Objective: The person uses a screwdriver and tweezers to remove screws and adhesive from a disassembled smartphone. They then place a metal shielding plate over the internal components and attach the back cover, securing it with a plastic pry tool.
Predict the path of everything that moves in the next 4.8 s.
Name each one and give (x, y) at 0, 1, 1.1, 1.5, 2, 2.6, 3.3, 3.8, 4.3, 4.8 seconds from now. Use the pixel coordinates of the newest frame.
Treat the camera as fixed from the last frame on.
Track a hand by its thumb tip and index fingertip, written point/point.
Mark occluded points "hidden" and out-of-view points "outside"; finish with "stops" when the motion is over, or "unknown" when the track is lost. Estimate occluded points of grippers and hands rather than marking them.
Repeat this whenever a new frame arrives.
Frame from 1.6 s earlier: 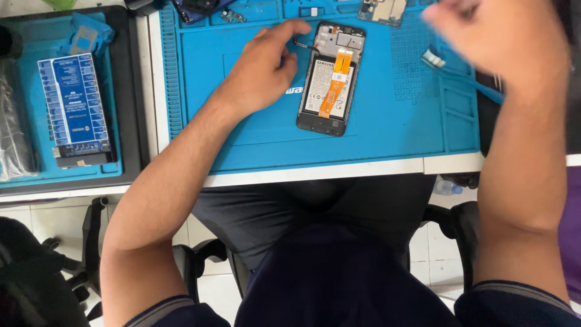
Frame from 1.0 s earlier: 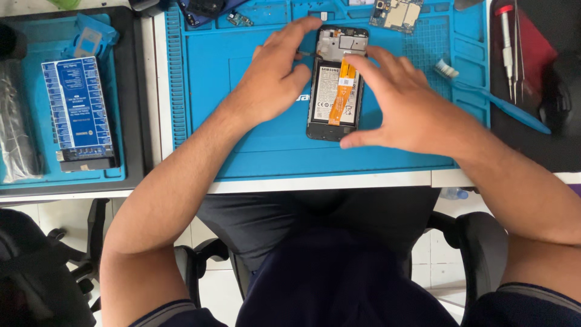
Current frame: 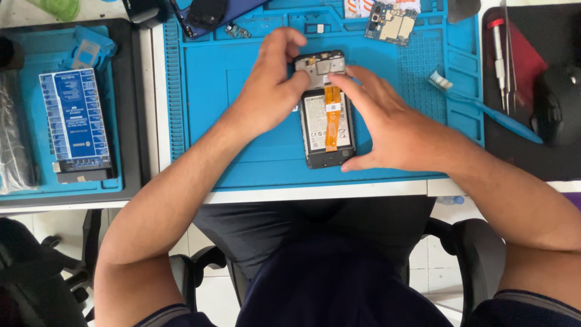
opened smartphone with exposed battery: (325, 109) (335, 102) (336, 102) (337, 103) (338, 105) (338, 106) (339, 107) stops
blue phone motherboard with metal shields: (391, 24) (391, 10) (386, 17) (345, 58) (343, 63) (341, 68) (341, 69) (342, 70) (342, 71) (348, 72)
left hand: (301, 74)/(299, 41) (301, 59)/(325, 40) (300, 59)/(326, 40) (300, 61)/(328, 41) (304, 58)/(329, 42) (308, 60)/(330, 44) (312, 66)/(318, 55) (312, 66)/(316, 47) (314, 68)/(319, 50) (324, 89)/(328, 48)
right hand: (344, 174)/(332, 77) (417, 10)/(417, 7) (415, 17)/(414, 10) (378, 52)/(375, 41) (378, 52)/(370, 44) (372, 52)/(364, 43) (371, 55)/(365, 46) (372, 57)/(368, 38) (363, 68)/(353, 46) (350, 83)/(348, 53)

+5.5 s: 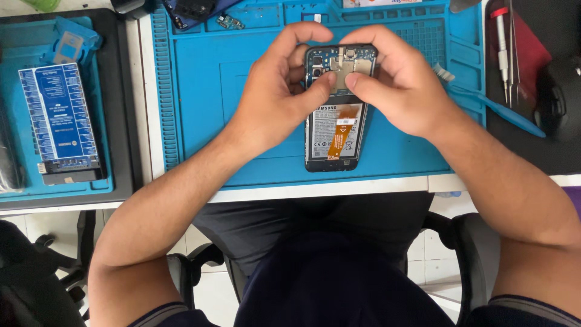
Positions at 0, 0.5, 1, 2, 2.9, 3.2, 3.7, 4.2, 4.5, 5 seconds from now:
left hand: (332, 82)/(329, 37) (333, 81)/(332, 42) (331, 82)/(329, 45) (332, 83)/(330, 46) (331, 84)/(330, 47) (331, 83)/(330, 45) (333, 86)/(331, 47) (333, 88)/(331, 51) (335, 89)/(331, 53) (330, 87)/(326, 53)
right hand: (349, 80)/(341, 53) (349, 81)/(340, 50) (344, 103)/(338, 48) (343, 100)/(337, 52) (353, 98)/(340, 46) (355, 97)/(340, 44) (373, 100)/(351, 43) (374, 101)/(352, 47) (376, 100)/(354, 50) (376, 101)/(359, 39)

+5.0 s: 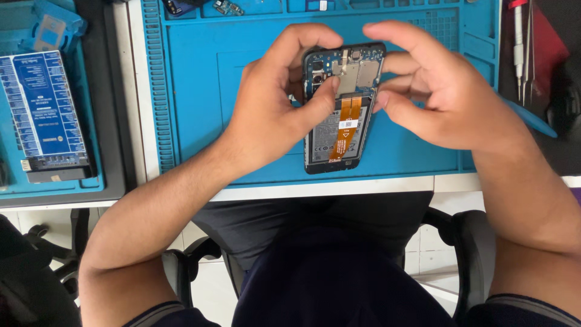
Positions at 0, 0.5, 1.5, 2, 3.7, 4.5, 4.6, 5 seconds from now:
opened smartphone with exposed battery: (340, 109) (339, 110) (341, 112) (340, 113) (355, 108) (351, 108) stops
blue phone motherboard with metal shields: (345, 71) (343, 71) (346, 75) (344, 76) (315, 96) (316, 89) stops
metal tweezers: (530, 50) (530, 50) (530, 50) (530, 50) hidden (429, 74) (428, 76) (422, 85)
left hand: (334, 85)/(331, 48) (335, 84)/(330, 47) (336, 90)/(331, 50) (336, 90)/(330, 53) (313, 109)/(325, 66) (326, 90)/(328, 76) stops
right hand: (382, 101)/(367, 32) (380, 88)/(376, 39) (381, 93)/(370, 45) (379, 94)/(361, 44) unknown

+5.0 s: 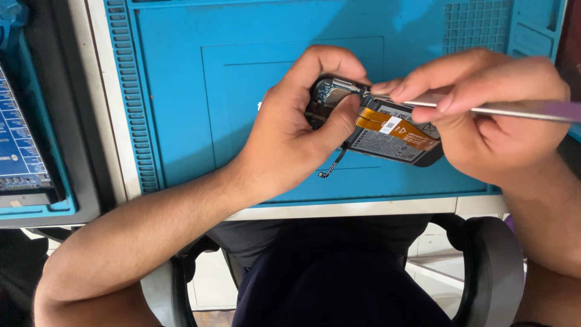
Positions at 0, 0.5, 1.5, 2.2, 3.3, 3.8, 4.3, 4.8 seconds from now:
opened smartphone with exposed battery: (378, 121) (377, 122) (377, 125) (373, 136) (376, 138) (370, 136) (351, 116) (351, 119)
blue phone motherboard with metal shields: (336, 94) (334, 96) (329, 97) (319, 92) (327, 97) (321, 95) (310, 80) (311, 87)
metal tweezers: (486, 108) (483, 131) (501, 88) (514, 21) (522, 23) stops
left hand: (354, 102)/(351, 82) (356, 104)/(351, 83) (351, 105)/(342, 87) (339, 96)/(331, 74) (345, 103)/(345, 72) (341, 100)/(343, 69) (330, 81)/(327, 48) (332, 86)/(326, 54)
right hand: (424, 101)/(445, 91) (418, 103)/(428, 113) (446, 100)/(480, 71) (527, 37)/(532, 7) (384, 115)/(383, 92) (367, 104)/(367, 87) (335, 178)/(348, 70) (335, 124)/(352, 69)

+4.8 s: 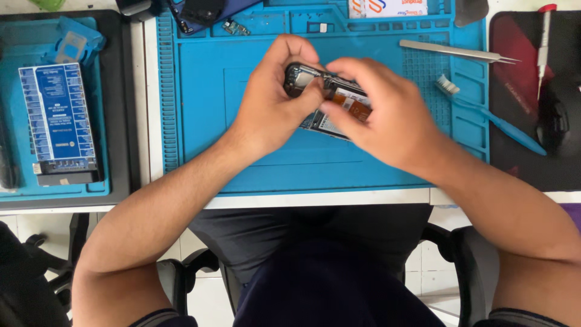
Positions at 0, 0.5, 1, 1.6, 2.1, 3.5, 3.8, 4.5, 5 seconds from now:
opened smartphone with exposed battery: (334, 103) (343, 105) (342, 106) (343, 109) (328, 98) (326, 114) stops
blue phone motherboard with metal shields: (304, 81) (311, 84) (309, 85) (308, 87) (296, 82) (291, 134) (293, 115) stops
black cover plate with camera lenses: (202, 9) (202, 9) hidden hidden hidden hidden (252, 31) (335, 65) (342, 63)
left hand: (320, 84)/(314, 59) (333, 110)/(337, 50) (335, 108)/(336, 51) (334, 109)/(336, 51) (321, 95)/(314, 42) unknown
right hand: (322, 109)/(332, 64) (346, 97)/(344, 72) (342, 88)/(346, 72) (342, 89)/(345, 79) (336, 146)/(326, 76) (335, 145)/(326, 80) (330, 134)/(330, 63) (337, 96)/(355, 45) (389, 52)/(338, 50)

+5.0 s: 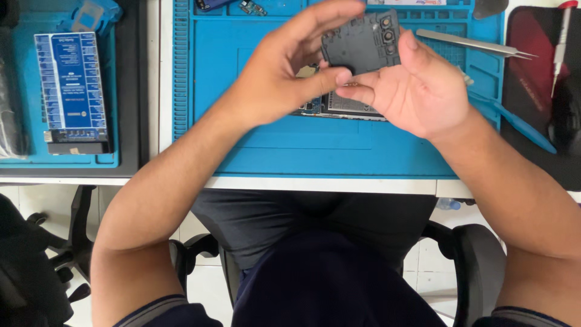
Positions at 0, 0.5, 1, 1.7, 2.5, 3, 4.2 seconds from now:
black cover plate with camera lenses: (361, 43) (349, 48) (349, 47) (340, 78) (313, 93) (315, 95) (316, 99)
left hand: (342, 80)/(345, 6) (345, 84)/(348, 17) (344, 86)/(351, 17) (321, 123)/(351, 51) (298, 125)/(312, 77) (302, 127)/(318, 85) (302, 119)/(309, 66)
right hand: (408, 36)/(355, 34) (377, 51)/(365, 49) (389, 52)/(364, 50) (336, 117)/(354, 41) (347, 129)/(342, 75) (343, 129)/(337, 98) (341, 136)/(335, 107)

